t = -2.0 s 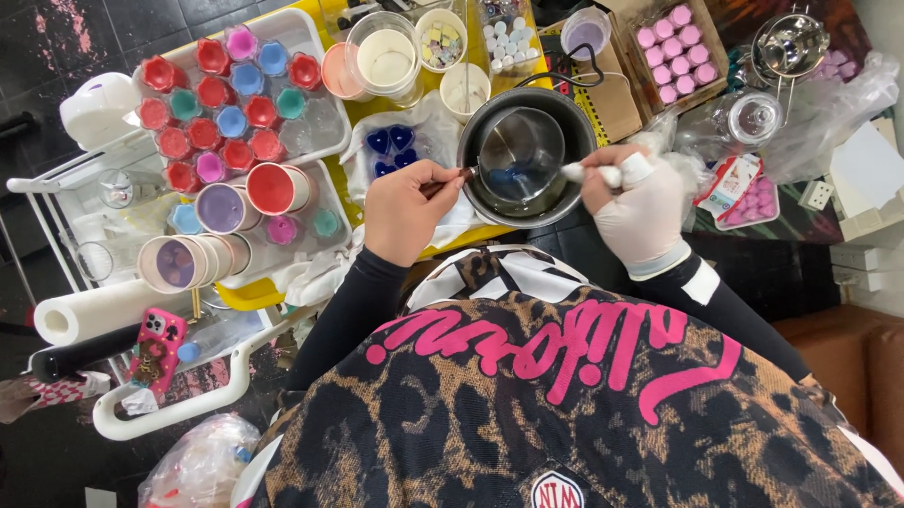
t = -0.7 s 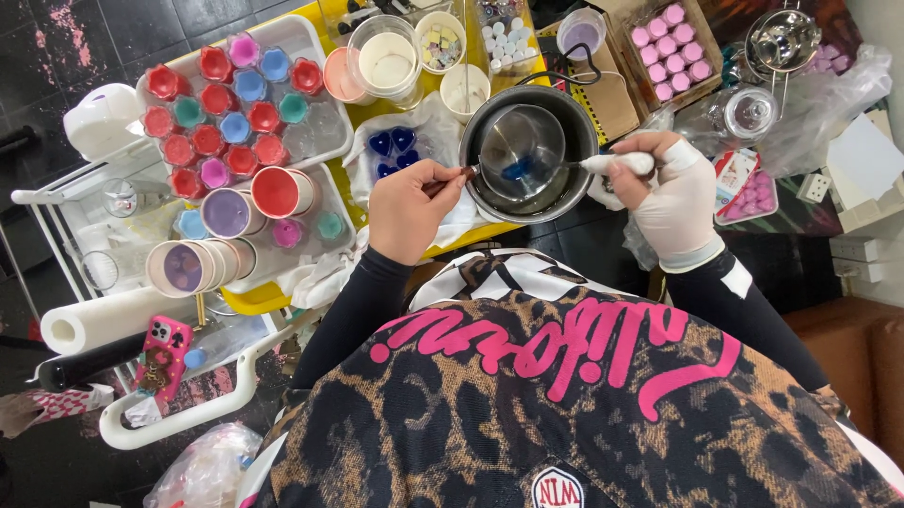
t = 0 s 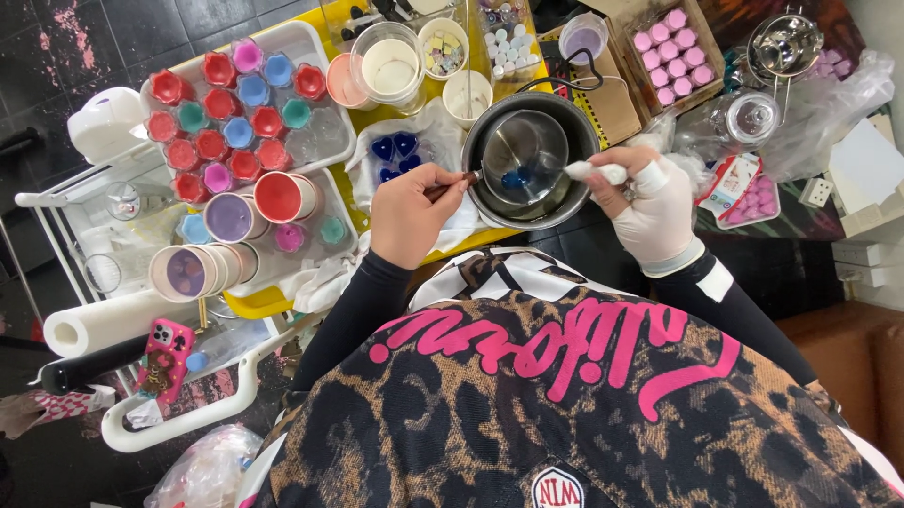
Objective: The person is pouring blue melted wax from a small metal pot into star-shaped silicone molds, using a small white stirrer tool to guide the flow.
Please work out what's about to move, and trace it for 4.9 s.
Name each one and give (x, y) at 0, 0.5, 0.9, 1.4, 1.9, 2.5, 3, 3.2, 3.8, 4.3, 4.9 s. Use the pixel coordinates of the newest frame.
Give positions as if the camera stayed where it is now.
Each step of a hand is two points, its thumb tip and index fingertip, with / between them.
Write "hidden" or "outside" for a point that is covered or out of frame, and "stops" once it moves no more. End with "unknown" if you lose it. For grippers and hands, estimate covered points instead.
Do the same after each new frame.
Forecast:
small metal pot with brown handle: (524, 155) (539, 146) (547, 132) (550, 129) (505, 121) (451, 120) (451, 122) stops
white-handled stirrer tool: (582, 171) (630, 157) (656, 173) (654, 175) (613, 161) (528, 159) (527, 159) (523, 157) (516, 163) stops
left hand: (463, 186)/(459, 183) (475, 185)/(464, 177) (474, 172)/(467, 167) (473, 165)/(470, 158) (438, 168)/(434, 158) (419, 183)/(408, 176) (427, 187)/(418, 178) (427, 189)/(420, 180) stops
right hand: (587, 175)/(601, 162) (661, 166)/(671, 158) (700, 184)/(704, 178) (698, 184)/(702, 174) (636, 181)/(651, 166) (540, 174)/(543, 160) (534, 173)/(535, 154) (530, 175)/(531, 155) (522, 186)/(525, 157) (522, 191)/(526, 161) (522, 193)/(524, 165)

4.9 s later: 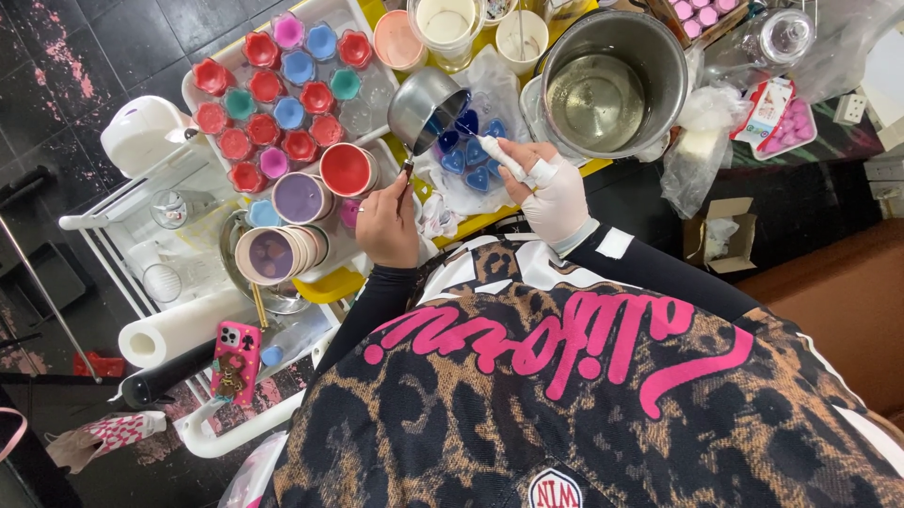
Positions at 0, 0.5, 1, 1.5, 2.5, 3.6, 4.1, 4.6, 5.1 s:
white-handled stirrer tool: (492, 147) (492, 148) (491, 149) (493, 151) (511, 157) (503, 149) stops
right hand: (503, 173)/(500, 143) (503, 175)/(501, 145) (503, 176)/(500, 146) (505, 174)/(502, 150) (522, 174)/(520, 160) (509, 174)/(503, 154) (514, 173)/(512, 155) stops

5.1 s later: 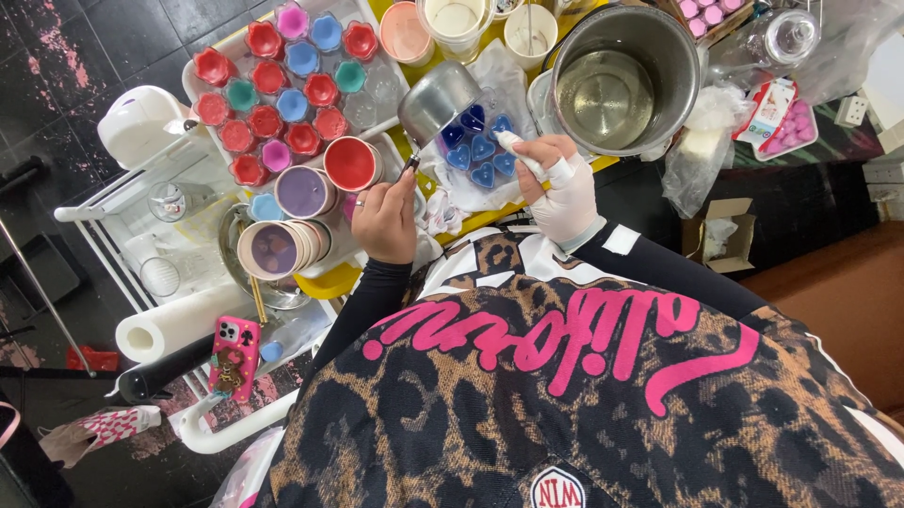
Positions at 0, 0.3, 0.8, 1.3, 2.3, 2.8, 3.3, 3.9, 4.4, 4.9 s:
white-handled stirrer tool: (510, 143) (513, 142) (506, 152) (498, 155) (500, 160) (500, 159) (501, 158) (503, 160) (501, 161) (512, 154)
right hand: (518, 165)/(519, 149) (521, 162)/(523, 147) (514, 168)/(515, 155) (506, 174)/(502, 159) (507, 176)/(505, 163) (507, 177)/(505, 164) (508, 175)/(506, 160) (509, 175)/(509, 164) (507, 176)/(505, 163) (520, 170)/(518, 156)

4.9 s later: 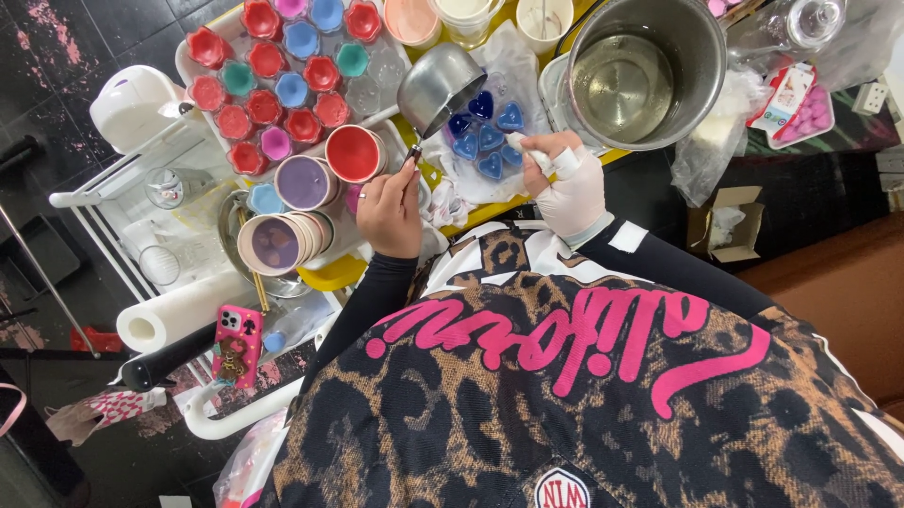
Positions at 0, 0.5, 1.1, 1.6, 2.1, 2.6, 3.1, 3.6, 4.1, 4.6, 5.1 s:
small metal pot with brown handle: (441, 87) (441, 87) (441, 88) (440, 91) (430, 64) (545, 81) (531, 119) (511, 122) stops
white-handled stirrer tool: (520, 144) (519, 143) (519, 143) (519, 146) (598, 122) (703, 107) (649, 117) (626, 123) (591, 142) (592, 170) (606, 147)
left hand: (417, 172)/(411, 162) (417, 173)/(411, 163) (417, 175)/(411, 163) (416, 176)/(409, 163) (403, 170)/(392, 156) (476, 158)/(470, 148) (467, 164)/(461, 162) (447, 164)/(440, 160) (444, 168)/(439, 164) stops
right hand: (527, 160)/(526, 146) (525, 161)/(525, 146) (526, 160)/(527, 146) (527, 161)/(530, 149) (623, 149)/(636, 130) (744, 143)/(766, 122) (692, 144)/(703, 125) (666, 147)/(676, 129) (612, 157)/(617, 149) (613, 179)/(618, 174) (634, 157)/(642, 153)

